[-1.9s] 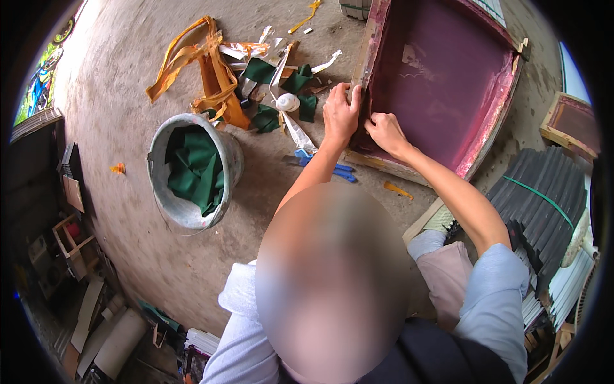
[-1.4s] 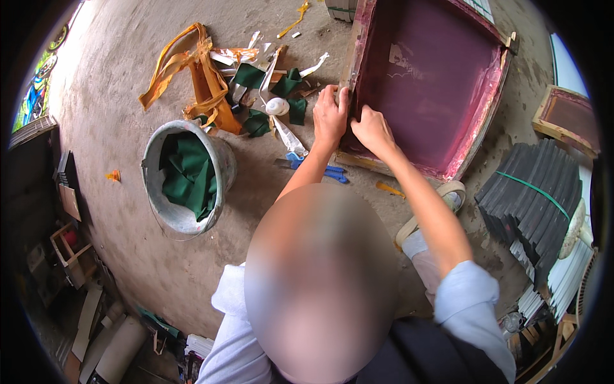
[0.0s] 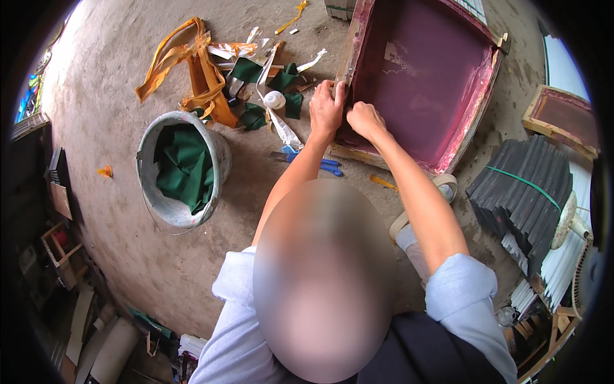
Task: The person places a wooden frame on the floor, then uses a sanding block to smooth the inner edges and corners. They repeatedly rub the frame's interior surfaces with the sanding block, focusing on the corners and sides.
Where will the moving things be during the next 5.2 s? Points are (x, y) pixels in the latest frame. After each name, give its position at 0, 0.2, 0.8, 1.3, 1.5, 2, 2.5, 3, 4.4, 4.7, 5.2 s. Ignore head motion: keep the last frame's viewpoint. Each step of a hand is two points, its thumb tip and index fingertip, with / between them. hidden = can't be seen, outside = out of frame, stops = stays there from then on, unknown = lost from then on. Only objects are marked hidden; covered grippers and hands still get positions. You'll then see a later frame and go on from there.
right hand: (349, 110)/(355, 120) (352, 110)/(357, 118) (358, 115)/(360, 110) (370, 130)/(351, 116) (365, 128)/(349, 117) (351, 110)/(362, 110) (342, 117)/(361, 105) (351, 105)/(363, 103) (357, 103)/(363, 103) (354, 103)/(361, 106) (352, 106)/(360, 117)

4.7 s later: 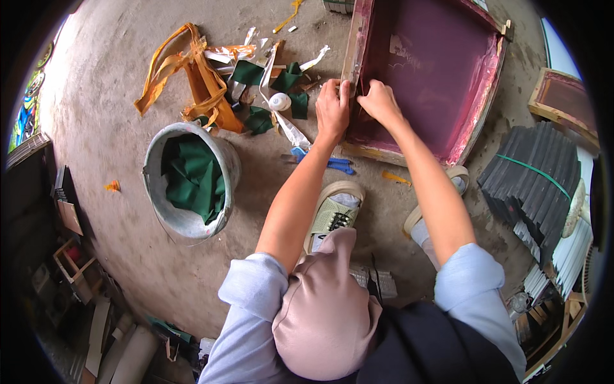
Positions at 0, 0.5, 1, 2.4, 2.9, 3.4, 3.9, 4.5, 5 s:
wooden screen-printing frame with purple mesh: (428, 75) (428, 77) (428, 77) (424, 79) (424, 79) (424, 79) (426, 81) (417, 83) (417, 81)
left hand: (345, 81)/(341, 86) (345, 81)/(339, 86) (346, 82)/(339, 85) (354, 84)/(359, 65) (317, 143)/(325, 125) (337, 157)/(347, 145) (419, 153)/(424, 136) (421, 151)/(424, 131) (418, 150)/(426, 130)
right hand: (359, 98)/(366, 101) (357, 102)/(366, 112) (356, 101)/(366, 109) (508, 114)/(506, 122) (480, 176)/(483, 169) (443, 169)/(454, 160) (443, 169)/(449, 169) (444, 166)/(445, 169) (437, 166)/(436, 171)

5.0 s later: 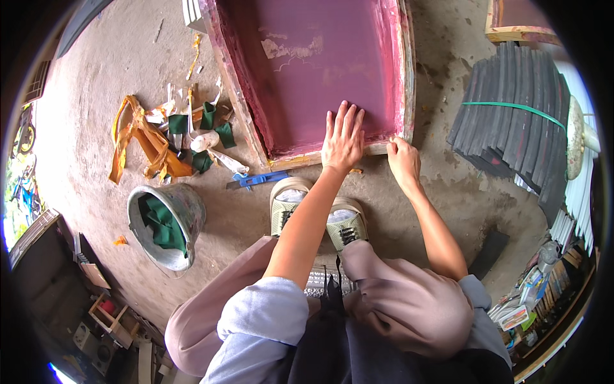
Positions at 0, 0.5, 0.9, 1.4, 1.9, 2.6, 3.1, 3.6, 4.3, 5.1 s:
wooden screen-printing frame with purple mesh: (315, 65) (311, 62) (317, 65) (315, 66) (314, 63) (310, 60) (311, 61) (308, 60) (303, 59) (305, 63)
left hand: (361, 132)/(361, 109) (358, 132)/(357, 110) (362, 133)/(363, 111) (359, 138)/(364, 114) (359, 137)/(365, 115) (396, 148)/(386, 129) (394, 136)/(385, 132) (385, 128)/(379, 128) (378, 120)/(379, 126) (397, 131)/(373, 126)
right hand: (391, 142)/(393, 146) (398, 133)/(411, 145) (394, 136)/(398, 143) (391, 131)/(398, 146) (382, 128)/(394, 135) (401, 136)/(408, 130) (394, 136)/(410, 126) (388, 138)/(410, 119) (387, 123)/(408, 121) (393, 128)/(411, 122)

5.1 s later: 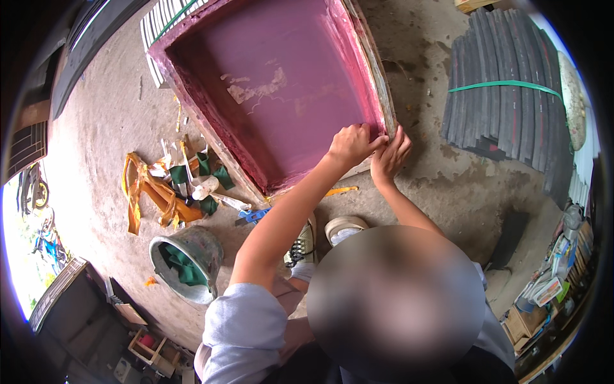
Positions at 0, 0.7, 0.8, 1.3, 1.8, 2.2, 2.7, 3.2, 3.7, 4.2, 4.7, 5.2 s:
wooden screen-printing frame with purple mesh: (279, 93) (278, 99) (283, 97) (291, 87) (279, 81) (284, 84) (284, 84) (291, 98) stops
crumpled ink-stained tape scrap: (378, 137) (345, 124) (245, 79) (272, 171) hidden hidden hidden hidden hidden hidden hidden hidden
left hand: (384, 140)/(361, 139) (325, 114)/(328, 132) (244, 73)/(253, 95) (268, 160)/(269, 163) (208, 212)/(207, 200) (185, 252)/(181, 238) (247, 204)/(245, 195) (273, 204)/(266, 198) (274, 196)/(269, 194) (269, 202)/(264, 198) (274, 200)/(269, 196) (280, 194)/(274, 193)
right hand: (381, 137)/(399, 125) (379, 147)/(397, 128) (383, 148)/(401, 129) (388, 139)/(405, 121) (365, 113)/(370, 88) (257, 174)/(254, 132) (276, 183)/(289, 169) (290, 197)/(286, 180) (298, 192)/(293, 186) (294, 191)/(289, 179) (289, 190)/(286, 181) (290, 191)/(284, 182)

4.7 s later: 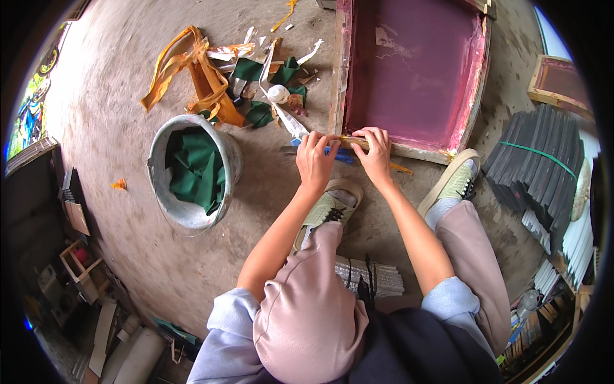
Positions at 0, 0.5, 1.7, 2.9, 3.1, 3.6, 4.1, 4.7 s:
small brown tape scrap: (345, 140) (350, 140) (354, 141) (362, 134) (342, 136) hidden hidden hidden
left hand: (337, 145)/(334, 139) (344, 143)/(340, 139) (352, 146)/(344, 143) (352, 136)/(349, 123) (330, 135)/(331, 131) (333, 125)/(338, 115) (335, 137)/(339, 130) (344, 133)/(344, 126)
right hand: (352, 144)/(356, 134) (353, 146)/(356, 134) (351, 149)/(356, 134) (359, 134)/(362, 126) (357, 146)/(357, 130) (344, 139)/(356, 128) (360, 133)/(360, 128) (359, 130)/(361, 124)

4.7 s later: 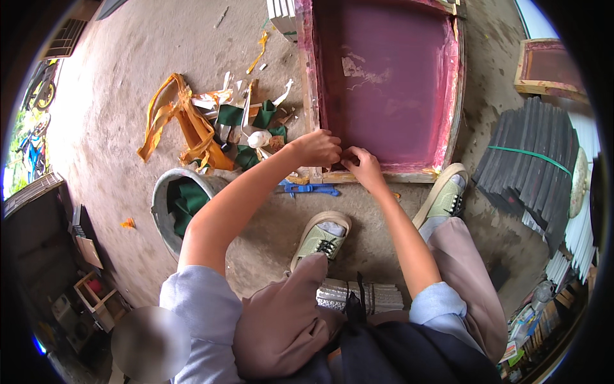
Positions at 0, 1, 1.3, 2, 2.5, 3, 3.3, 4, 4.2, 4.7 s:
left hand: (328, 166)/(327, 159) (332, 163)/(328, 163) (329, 161)/(324, 161) (330, 169)/(340, 149) (336, 150)/(338, 126) (334, 150)/(338, 130) (331, 151)/(338, 134) (330, 158)/(328, 151) (331, 157)/(330, 154) (333, 153)/(332, 151)
right hand: (342, 161)/(344, 154) (341, 166)/(344, 156) (330, 174)/(341, 162) (339, 166)/(342, 155) (337, 170)/(336, 159) (338, 168)/(336, 163) (338, 170)/(339, 167) (338, 161)/(338, 155) (339, 163)/(341, 156) (331, 168)/(342, 160)

